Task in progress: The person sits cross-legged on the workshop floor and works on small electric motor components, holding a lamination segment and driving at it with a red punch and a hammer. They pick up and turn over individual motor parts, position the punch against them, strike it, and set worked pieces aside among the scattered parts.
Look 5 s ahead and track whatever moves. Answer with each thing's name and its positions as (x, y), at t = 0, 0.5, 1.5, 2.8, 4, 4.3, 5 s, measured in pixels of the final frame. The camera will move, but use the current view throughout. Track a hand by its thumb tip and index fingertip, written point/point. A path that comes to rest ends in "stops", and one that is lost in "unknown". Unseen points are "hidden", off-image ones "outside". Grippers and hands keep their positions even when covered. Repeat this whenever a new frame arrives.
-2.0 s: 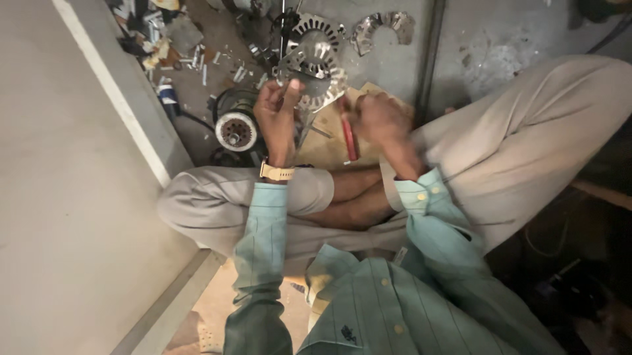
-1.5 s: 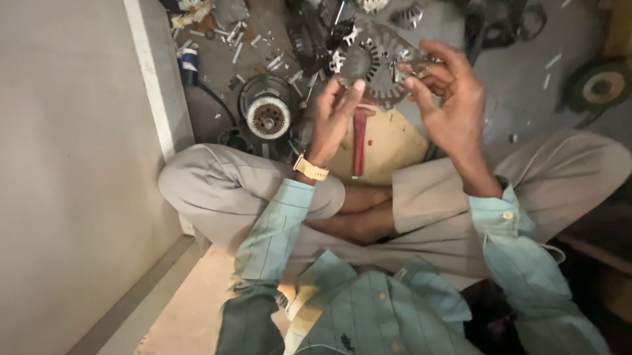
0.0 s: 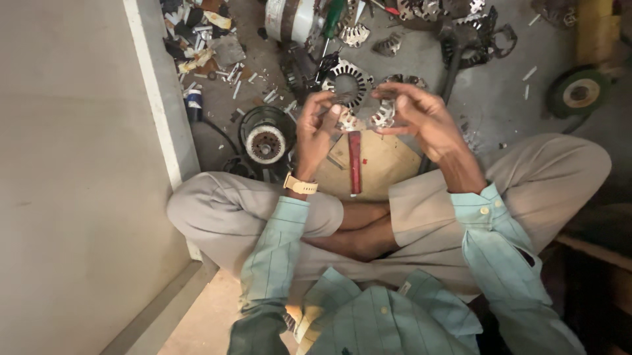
thin shiny bendable lamination: (361, 110) (354, 119) (365, 109) (364, 106) (341, 104) (358, 104) (366, 101)
left hand: (337, 108)/(335, 95) (332, 108)/(330, 96) (341, 109)/(343, 92) (345, 115)/(344, 97) (312, 99)/(319, 96) (338, 109)/(339, 103) (352, 117)/(345, 106)
right hand: (399, 100)/(384, 90) (382, 115)/(369, 109) (376, 116)/(379, 84) (388, 104)/(387, 98) (360, 118)/(360, 103) (379, 104)/(380, 96) (373, 106)/(373, 94)

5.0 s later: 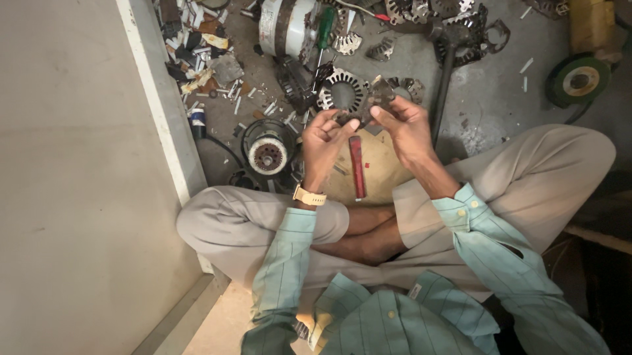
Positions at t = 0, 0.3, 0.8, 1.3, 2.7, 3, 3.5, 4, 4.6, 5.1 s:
red chisel punch: (357, 168) (357, 168) (357, 168) (357, 168) (414, 137) (401, 142) (395, 142) (405, 139) (387, 147) (386, 148)
thin shiny bendable lamination: (367, 106) (361, 109) (342, 126) (336, 125) (367, 141) (367, 147) (367, 148) (367, 147) (365, 149) (360, 150)
left hand: (354, 123)/(347, 112) (352, 122)/(340, 117) (344, 132)/(336, 125) (339, 138)/(331, 121) (361, 141)/(356, 138) (362, 142)/(355, 140) (362, 145)/(354, 143) (359, 147)/(353, 143) (359, 147)/(351, 145) (359, 151)/(345, 151)
right hand: (374, 111)/(373, 99) (366, 115)/(367, 108) (363, 137)/(353, 114) (358, 145)/(345, 117) (414, 138)/(421, 135) (398, 140)/(404, 135) (398, 140)/(398, 134) (408, 145)/(412, 145) (388, 146)/(389, 140) (383, 146)/(384, 141)

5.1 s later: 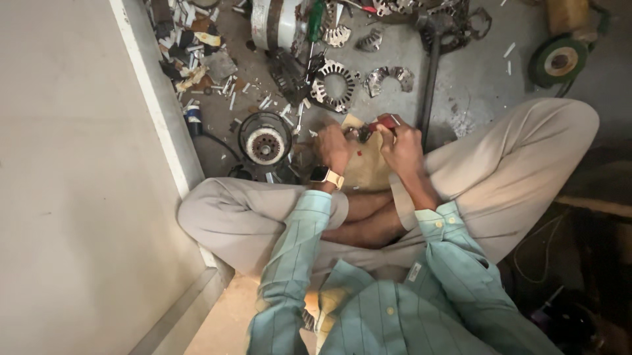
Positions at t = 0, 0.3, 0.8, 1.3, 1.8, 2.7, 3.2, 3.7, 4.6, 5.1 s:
red chisel punch: (383, 123) (388, 122) (394, 122) (387, 126) (399, 128) (416, 125) (395, 128) (388, 141) (419, 136) (413, 135)
left hand: (356, 135)/(343, 136) (352, 133)/(346, 129) (352, 133)/(346, 131) (352, 132)/(346, 129) (350, 132)/(346, 129) (361, 124)/(359, 119) (345, 131)/(345, 129) (348, 131)/(347, 130) (350, 129)/(348, 126) (351, 133)/(348, 132)
right hand: (380, 124)/(381, 119) (381, 126)/(382, 123) (391, 128)/(390, 119) (381, 129)/(385, 124) (385, 129)/(385, 123) (402, 120)/(403, 115) (382, 127)/(386, 122) (374, 146)/(380, 139) (403, 140)/(410, 132) (399, 137)/(408, 132)

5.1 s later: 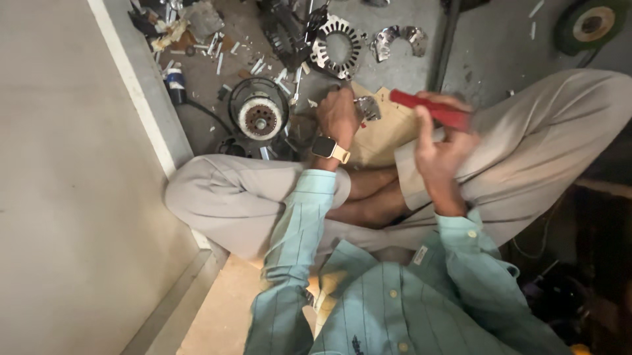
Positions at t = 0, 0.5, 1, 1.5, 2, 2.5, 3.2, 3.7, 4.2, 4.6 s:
red chisel punch: (431, 109) (394, 116) (418, 105) (443, 92) (416, 81) (423, 72) (534, 45) (567, 45) (583, 46) (588, 48)
thin shiny bendable lamination: (366, 108) (366, 104) (376, 95) (372, 98) (371, 99) (374, 97) (378, 97) (362, 12) (423, 9) (423, 9)
left hand: (354, 103)/(351, 101) (358, 103)/(350, 102) (375, 101)/(365, 95) (368, 118)/(364, 105) (359, 107)/(359, 98) (364, 108)/(359, 101) (390, 108)/(379, 76) (440, 36)/(433, 19) (397, 115)/(390, 108) (361, 64)/(330, 49)
right hand: (415, 111)/(426, 105) (396, 114)/(400, 105) (414, 107)/(420, 97) (436, 95)/(448, 85) (405, 82)/(412, 74) (405, 70)/(410, 63) (499, 43)/(514, 33) (534, 39)/(552, 29) (550, 43)/(562, 34) (553, 41)/(572, 29)

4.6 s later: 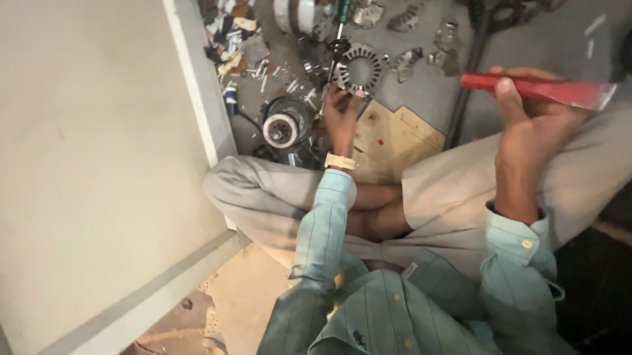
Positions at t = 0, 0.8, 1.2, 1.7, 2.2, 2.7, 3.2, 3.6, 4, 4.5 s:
red chisel punch: (538, 90) (506, 102) (510, 99) (512, 95) (506, 98) (497, 94) (490, 77) (481, 61) stops
left hand: (360, 91)/(335, 77) (357, 161)/(351, 152) (356, 133)/(350, 122) (324, 67)/(314, 60) (319, 77)/(307, 69) (327, 73)/(314, 61) outside outside outside outside
right hand: (500, 81)/(520, 69) (480, 93)/(495, 82) (476, 96)/(488, 83) (475, 95)/(484, 83) (470, 97)/(477, 86) (463, 97)/(471, 85) (450, 88)/(457, 79) (443, 78)/(447, 70) stops

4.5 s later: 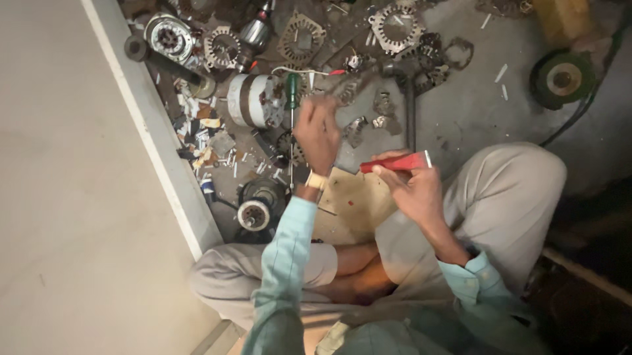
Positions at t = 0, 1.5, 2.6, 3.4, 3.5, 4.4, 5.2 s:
red chisel punch: (396, 163) (340, 207) (340, 207) (340, 207) (340, 207) (338, 190) (326, 185)
thin shiny bendable lamination: (384, 103) (365, 96) (325, 152) (335, 146) (328, 152) (316, 174) (316, 174)
slotted stator lamination plate: (333, 93) (306, 181) (320, 178) (311, 168) (308, 167) (320, 163) (327, 158)
left hand: (329, 108)/(334, 104) (300, 190)/(294, 190) (304, 191)/(297, 179) (292, 194)/(286, 183) (290, 194)/(282, 181) (305, 180)/(297, 170) (312, 187)/(306, 171)
right hand: (376, 167)/(379, 160) (351, 108)/(351, 84) (336, 149)/(336, 140) (356, 135)/(360, 129) (347, 144)/(359, 126) (340, 178)/(346, 168) (332, 179)/(333, 171)

